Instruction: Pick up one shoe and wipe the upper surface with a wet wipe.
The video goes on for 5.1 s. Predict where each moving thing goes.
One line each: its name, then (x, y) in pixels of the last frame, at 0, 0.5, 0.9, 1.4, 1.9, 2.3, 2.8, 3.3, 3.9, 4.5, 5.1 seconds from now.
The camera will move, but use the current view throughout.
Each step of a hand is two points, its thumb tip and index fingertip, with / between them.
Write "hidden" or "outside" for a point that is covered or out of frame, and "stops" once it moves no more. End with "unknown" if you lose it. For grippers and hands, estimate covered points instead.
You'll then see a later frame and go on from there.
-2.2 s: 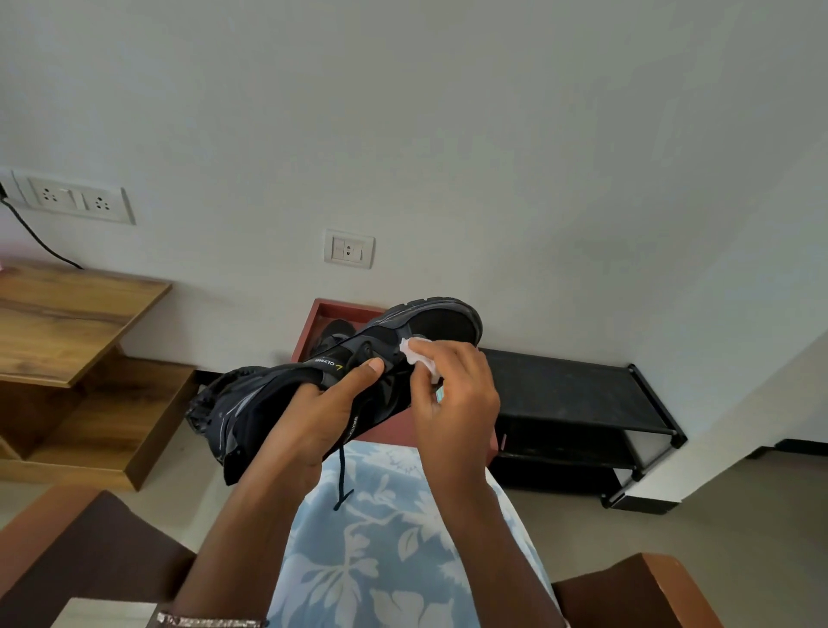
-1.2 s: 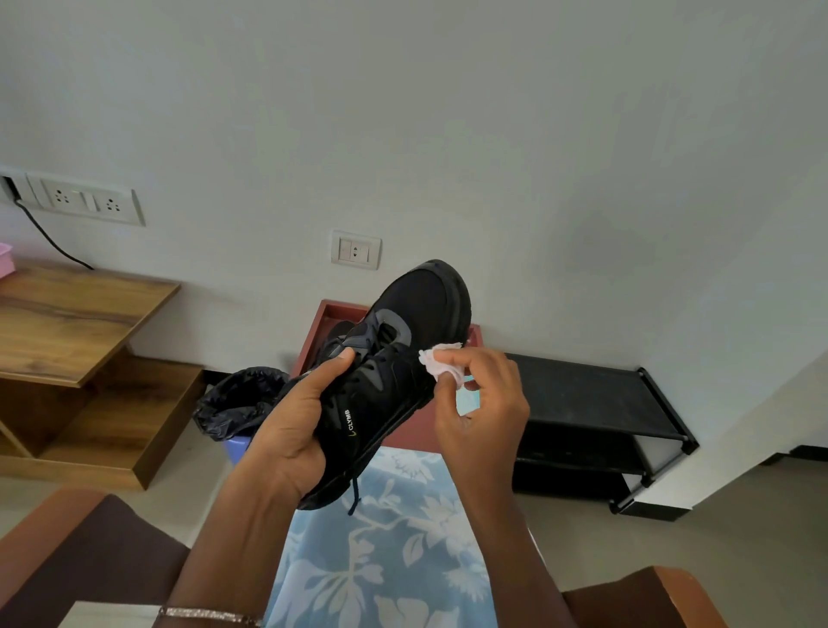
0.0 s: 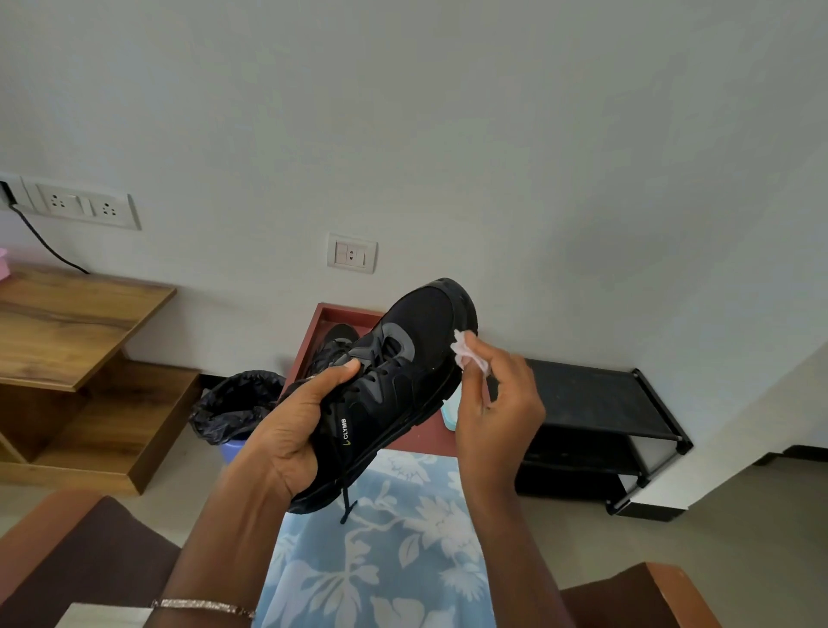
black sneaker: (373, 386) (370, 395) (356, 376) (341, 368) (320, 357) (324, 362) (336, 377) (342, 376) (339, 373) (340, 367) (346, 374)
white wet wipe: (467, 351) (478, 325) (491, 336) (491, 322) (461, 313) (452, 315) (405, 335) (440, 332) (491, 336) (509, 353) (518, 355)
left hand: (368, 373)/(379, 384) (386, 385)/(388, 387) (377, 370)/(375, 365) (378, 370)/(374, 355) (379, 375)/(380, 374) (388, 376)/(387, 365) (397, 387)/(400, 380) (405, 394)/(406, 383) (407, 390)/(403, 366) (400, 385)/(397, 359) (407, 392)/(405, 360)
right hand: (473, 358)/(474, 338) (492, 334)/(482, 315) (497, 335)/(490, 322) (502, 327)/(488, 308) (475, 338)/(469, 306) (474, 349)/(461, 302) (430, 362)/(419, 319) (465, 361)/(453, 319) (510, 358)/(495, 324) (519, 362)/(515, 335) (535, 362)/(522, 338)

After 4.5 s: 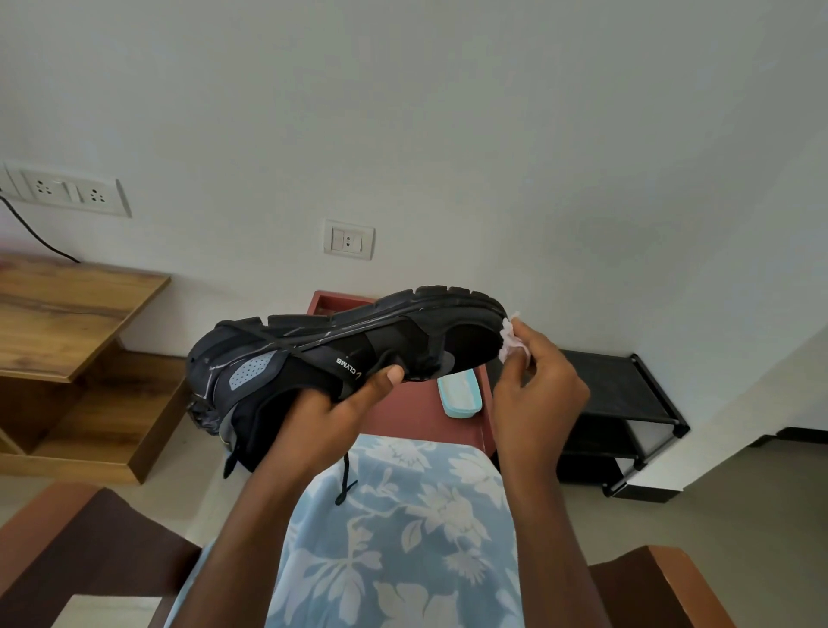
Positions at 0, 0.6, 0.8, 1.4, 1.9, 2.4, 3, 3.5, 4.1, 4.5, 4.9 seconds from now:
black sneaker: (339, 355) (346, 362) (342, 359) (353, 361) (357, 363) (346, 373) (343, 377) (342, 373) stops
white wet wipe: (511, 339) (520, 341) (493, 318) (498, 324) (503, 326) (438, 335) (407, 339) (387, 332) (404, 334) (465, 342) (406, 340)
left hand: (401, 372)/(398, 346) (408, 379)/(406, 347) (405, 377)/(402, 345) (418, 382)/(413, 348) (427, 382)/(414, 357) (425, 391)/(409, 387) (409, 396)/(407, 417) (393, 418)/(392, 445) (394, 426)/(401, 456) (417, 391)/(410, 381) (402, 399)/(399, 393)
right hand: (522, 348)/(518, 321) (538, 348)/(525, 324) (512, 335)/(495, 310) (515, 347)/(495, 313) (531, 352)/(505, 316) (475, 359)/(449, 321) (446, 363)/(414, 321) (425, 369)/(396, 327) (422, 375)/(399, 332) (477, 367)/(466, 332) (445, 361)/(423, 329)

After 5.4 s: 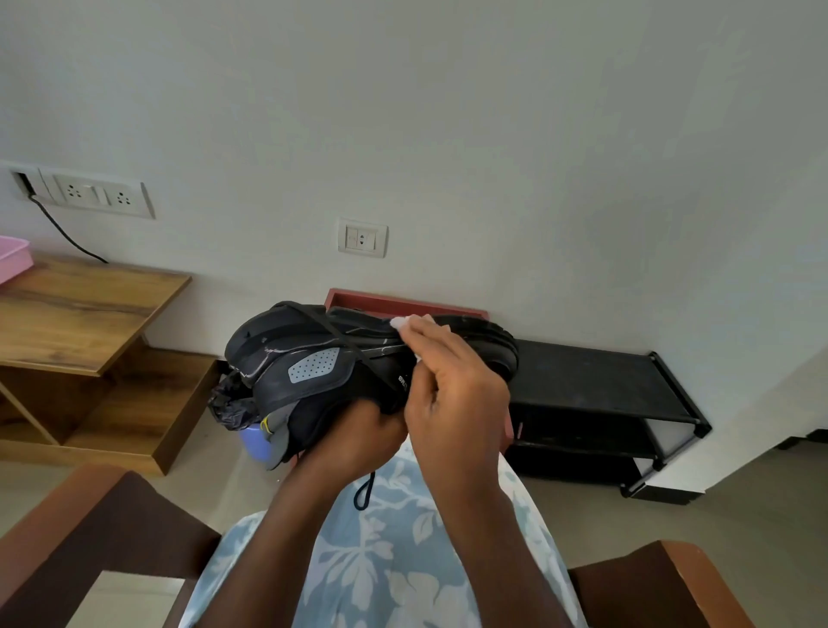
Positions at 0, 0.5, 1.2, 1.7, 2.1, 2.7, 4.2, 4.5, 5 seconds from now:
black sneaker: (360, 365) (364, 363) (370, 365) (375, 364) (382, 364) (370, 366) stops
white wet wipe: (400, 324) (481, 325) (437, 323) (524, 336) (438, 332) (437, 346) (445, 350) (419, 357) (425, 347)
left hand: (411, 399)/(414, 411) (436, 384)/(432, 374) (432, 387)/(428, 407) (440, 390)/(440, 364) (436, 400)/(439, 398) (439, 399)/(433, 384) (428, 366)/(444, 373) (346, 326)/(421, 343) (343, 324)/(429, 343)
right hand: (436, 351)/(411, 320) (484, 353)/(473, 323) (460, 352)/(445, 320) (536, 361)/(528, 332) (480, 347)/(457, 317) (448, 353)/(433, 328) (442, 366)/(445, 348) (428, 359)/(430, 344) (436, 348)/(430, 333)

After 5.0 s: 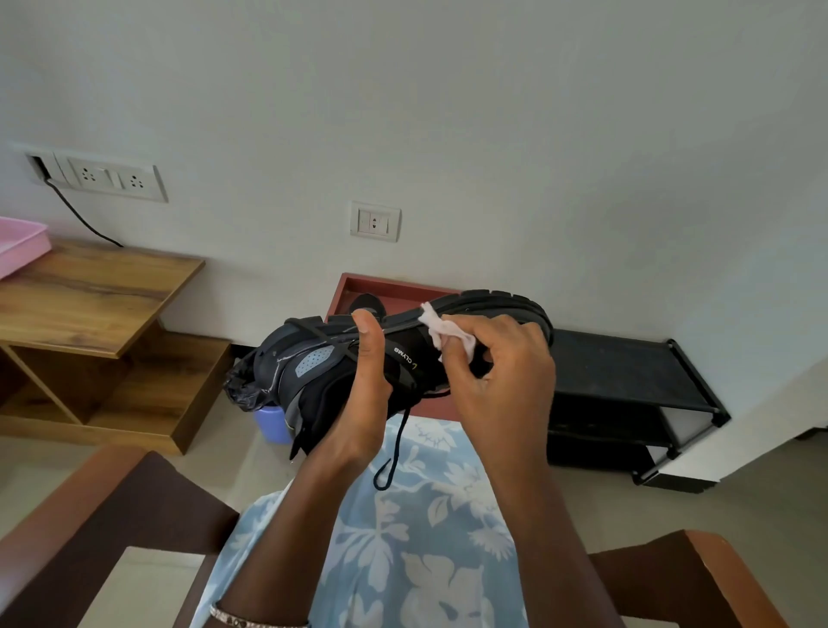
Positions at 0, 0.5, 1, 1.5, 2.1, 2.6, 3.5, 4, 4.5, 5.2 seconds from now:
black sneaker: (395, 354) (393, 353) (391, 351) (387, 350) (397, 357) (379, 364) (373, 367) (375, 367) (384, 370) (385, 367)
white wet wipe: (445, 331) (450, 327) (464, 333) (464, 328) (452, 326) (459, 337) (390, 345) (447, 351) (487, 348) (453, 337)
left hand: (363, 306)/(449, 327) (368, 303)/(452, 326) (359, 306)/(428, 313) (353, 300)/(438, 317) (372, 307)/(452, 326) (393, 323)/(449, 324) (425, 335)/(458, 355) (426, 339)/(467, 345) (448, 346)/(474, 338) (455, 349)/(477, 332)
right hand: (456, 332)/(450, 317) (454, 328)/(448, 312) (472, 335)/(471, 313) (469, 341)/(464, 315) (470, 358)/(455, 321) (487, 355)/(464, 334) (430, 360)/(396, 340) (472, 353)/(441, 340) (511, 359)/(480, 337) (483, 338)/(461, 318)

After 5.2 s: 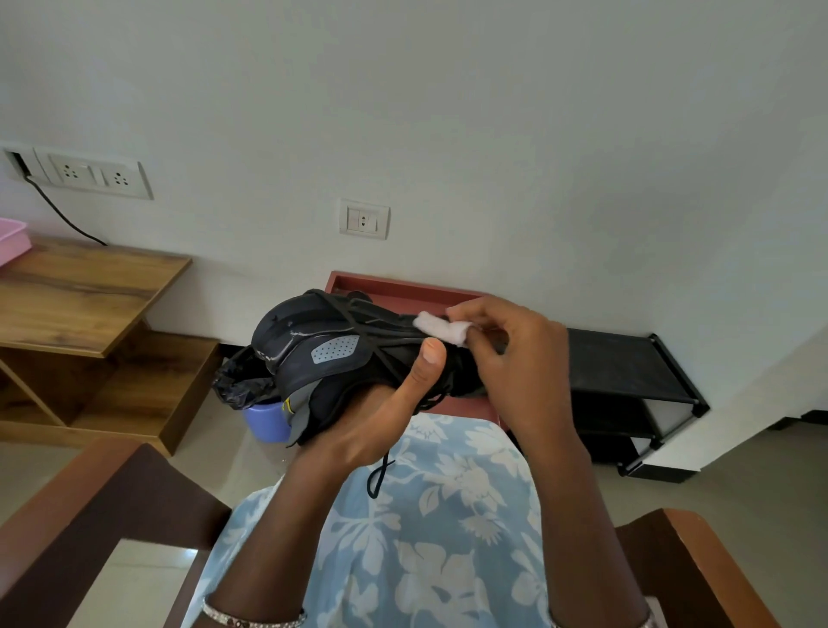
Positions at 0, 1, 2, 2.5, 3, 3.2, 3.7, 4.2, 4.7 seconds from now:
black sneaker: (375, 355) (383, 360) (384, 364) (383, 357) (380, 358) (382, 358) (394, 362) stops
white wet wipe: (441, 329) (433, 340) (416, 337) (456, 336) (437, 342) (445, 344) (475, 360) (433, 345) (391, 329)
left hand: (442, 336)/(464, 322) (453, 353)/(470, 347) (481, 385)/(466, 351) (469, 364)/(460, 339) (470, 371)/(471, 351) (471, 367)/(471, 360) (473, 376)/(482, 367) (468, 370)/(470, 348) (475, 372)/(471, 340)
right hand: (469, 329)/(448, 310) (436, 338)/(420, 327) (415, 332)/(406, 324) (468, 335)/(448, 327) (454, 341)/(428, 330) (464, 343)/(434, 334) (495, 355)/(459, 354) (461, 346)/(432, 337) (403, 334)/(393, 319)

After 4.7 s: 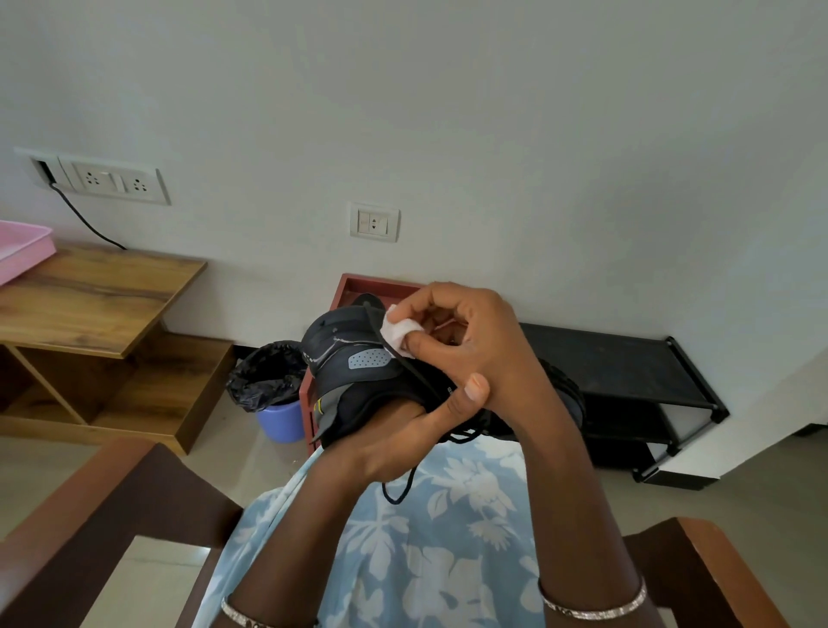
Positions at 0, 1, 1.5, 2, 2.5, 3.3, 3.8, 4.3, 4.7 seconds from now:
black sneaker: (401, 369) (390, 355) (385, 361) (392, 372) (377, 367) (413, 342) (408, 327) (405, 310) (431, 283)
white wet wipe: (399, 331) (476, 344) (444, 343) (419, 352) (394, 361) (404, 345) (469, 290) (425, 354) (470, 306)
left hand: (483, 375)/(480, 343) (463, 359)/(480, 353) (464, 375)/(474, 349) (467, 362)/(479, 322) (431, 337)/(474, 359) (335, 278)/(438, 321) (343, 277)/(419, 300) (383, 289)/(411, 289) (455, 350)/(468, 328)
right hand: (411, 336)/(400, 321) (478, 344)/(454, 341) (455, 349)/(438, 336) (448, 353)/(430, 340) (431, 372)/(408, 359) (420, 352)/(407, 338) (480, 307)/(471, 295) (422, 358)/(426, 352) (470, 308)/(473, 300)

